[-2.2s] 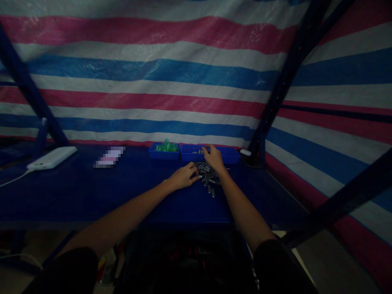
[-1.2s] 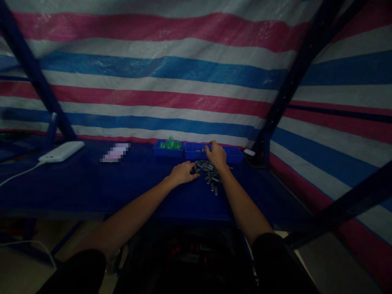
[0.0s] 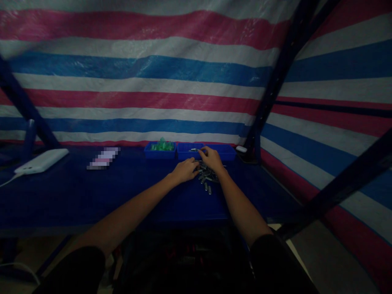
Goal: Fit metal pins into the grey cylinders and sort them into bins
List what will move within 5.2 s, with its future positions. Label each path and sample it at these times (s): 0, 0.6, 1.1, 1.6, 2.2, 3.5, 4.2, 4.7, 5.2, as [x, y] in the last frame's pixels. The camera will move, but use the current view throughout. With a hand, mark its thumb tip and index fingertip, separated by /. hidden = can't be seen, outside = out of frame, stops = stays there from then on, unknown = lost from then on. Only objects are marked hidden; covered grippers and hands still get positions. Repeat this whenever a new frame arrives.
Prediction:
grey cylinder with pin: hidden [186, 158] [198, 144] hidden hidden hidden hidden hidden hidden
grey cylinder with pin: hidden hidden hidden [186, 158] [202, 146] hidden hidden hidden hidden
grey cylinder with pin: hidden hidden hidden hidden hidden [187, 161] [185, 158] [200, 148] hidden
left hand: [198, 172]/[198, 170] [184, 154]/[185, 161] [190, 166]/[194, 163] [183, 155]/[186, 161] [193, 166]/[191, 163] [188, 160]/[189, 161] [183, 156]/[184, 155] [187, 160]/[186, 161] [184, 159]/[184, 163]
right hand: [198, 151]/[199, 151] [188, 161]/[185, 156] [197, 145]/[200, 144] [186, 162]/[185, 156] [201, 146]/[204, 143] [198, 142]/[199, 147] [189, 160]/[186, 158] [200, 146]/[199, 150] [194, 157]/[194, 152]

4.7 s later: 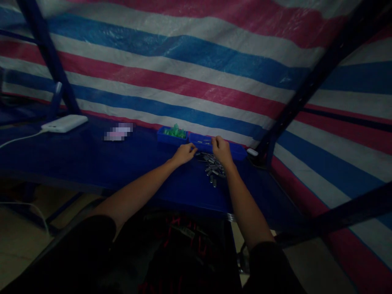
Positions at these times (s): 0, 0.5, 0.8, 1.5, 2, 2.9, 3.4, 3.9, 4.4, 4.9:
pile of grey cylinders and metal pins: [213, 167] [213, 167] [213, 167] [213, 167] [216, 166] [212, 169] [209, 170] [207, 167] [201, 174] [204, 173]
grey cylinder with pin: hidden [196, 150] [196, 151] [211, 139] hidden hidden hidden hidden hidden hidden
left hand: [197, 149]/[196, 151] [194, 149]/[193, 152] [195, 146]/[195, 156] [209, 161]/[211, 158] [210, 158]/[208, 153] [210, 160]/[208, 158] [202, 181]/[206, 160] [206, 173]/[212, 162] [202, 179]/[206, 170] [199, 156]/[205, 159]
right hand: [213, 138]/[211, 142] [205, 148]/[205, 143] [199, 152]/[197, 149] [211, 138]/[216, 135] [226, 160]/[228, 158] [209, 152]/[209, 159] [222, 165]/[221, 159] [203, 174]/[207, 152] [195, 179]/[198, 157] [203, 155]/[198, 152]

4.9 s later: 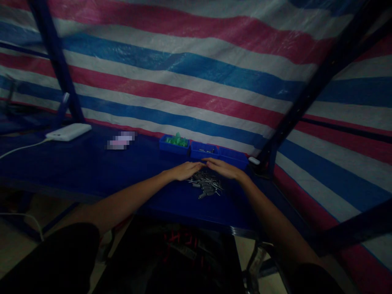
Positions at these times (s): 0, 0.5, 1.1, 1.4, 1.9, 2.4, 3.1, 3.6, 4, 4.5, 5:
blue bin with green parts: [175, 145] [175, 145] [175, 145] [175, 145] [175, 145] [174, 145] [169, 148] stops
blue bin for metal pins: [233, 158] [233, 158] [233, 158] [233, 158] [233, 158] [235, 158] [237, 165] stops
thin metal pin: hidden hidden [189, 165] [193, 160] [223, 146] hidden hidden hidden hidden hidden hidden
left hand: [201, 165]/[206, 168] [190, 168]/[192, 167] [186, 166]/[187, 168] [190, 159]/[191, 161] [192, 158]/[193, 158] [195, 153]/[194, 150] [188, 157]/[191, 156] [191, 156]/[193, 156] [190, 157]/[192, 151] [190, 158]/[191, 148] [191, 158]/[194, 152]
right hand: [204, 164]/[199, 161] [199, 163]/[198, 163] [195, 165]/[194, 163] [195, 163]/[195, 159] [223, 145]/[223, 146] [212, 158]/[215, 151] [212, 164]/[214, 160] [215, 163]/[216, 158] stops

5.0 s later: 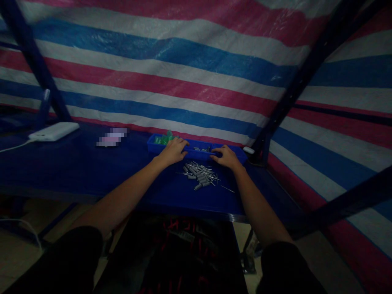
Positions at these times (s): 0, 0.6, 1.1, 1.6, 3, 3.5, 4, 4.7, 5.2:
thin metal pin: hidden [190, 163] [192, 162] [194, 151] hidden hidden hidden hidden hidden
grey cylinder with pin: hidden hidden hidden hidden hidden [189, 162] [194, 148] [190, 146] [196, 148]
left hand: [187, 151]/[189, 145] [187, 164]/[190, 165] [188, 165]/[192, 166] [189, 151]/[190, 153] [185, 165]/[188, 163] [185, 163]/[188, 162] [194, 149]/[191, 147] [189, 143]/[189, 143] [183, 171]/[186, 170]
right hand: [211, 156]/[212, 151] [207, 149]/[207, 146] [197, 157]/[196, 152] [196, 156]/[196, 154] unknown

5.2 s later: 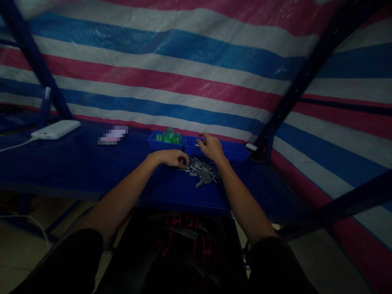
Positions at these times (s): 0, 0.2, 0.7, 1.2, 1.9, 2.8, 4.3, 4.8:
grey cylinder with pin: [186, 165] [189, 158] [191, 144] [207, 137] hidden hidden hidden hidden
grey cylinder with pin: hidden hidden hidden [192, 163] [190, 144] [193, 144] hidden hidden
thin metal pin: hidden hidden hidden hidden hidden hidden [189, 158] [191, 147]
left hand: [183, 168]/[186, 167] [188, 159]/[189, 160] [189, 142]/[188, 148] [189, 167]/[194, 166] [188, 142]/[188, 148] [182, 166]/[183, 167] [186, 162]/[188, 163] [185, 148]/[186, 150]
right hand: [197, 140]/[198, 135] [194, 145]/[193, 139] [191, 146]/[190, 145] [205, 135]/[207, 131] [192, 148]/[190, 143] [192, 145]/[192, 145] [218, 136]/[219, 141] [196, 149]/[195, 148]

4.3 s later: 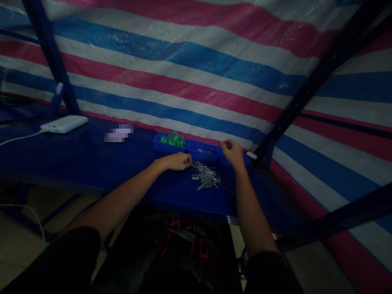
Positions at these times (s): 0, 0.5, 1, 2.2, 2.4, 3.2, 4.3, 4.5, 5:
thin metal pin: [192, 162] [194, 151] [207, 147] hidden hidden hidden hidden hidden hidden
thin metal pin: hidden hidden [193, 160] [207, 146] [208, 146] [231, 147] hidden hidden hidden
thin metal pin: hidden hidden hidden hidden hidden [213, 171] [204, 146] [207, 144] [234, 139]
left hand: [189, 165]/[190, 166] [189, 152]/[190, 154] [192, 159]/[191, 163] [205, 148]/[206, 150] [206, 146]/[208, 147] [212, 175]/[213, 174] [203, 140]/[204, 141] [205, 139]/[205, 145] [199, 157]/[202, 158]
right hand: [221, 142]/[222, 147] [200, 153]/[198, 152] [210, 144]/[211, 150] [208, 150]/[207, 148] [209, 148]/[208, 149] [231, 145]/[231, 147] [203, 150]/[203, 147] [207, 146]/[206, 149] [236, 139]/[233, 143]

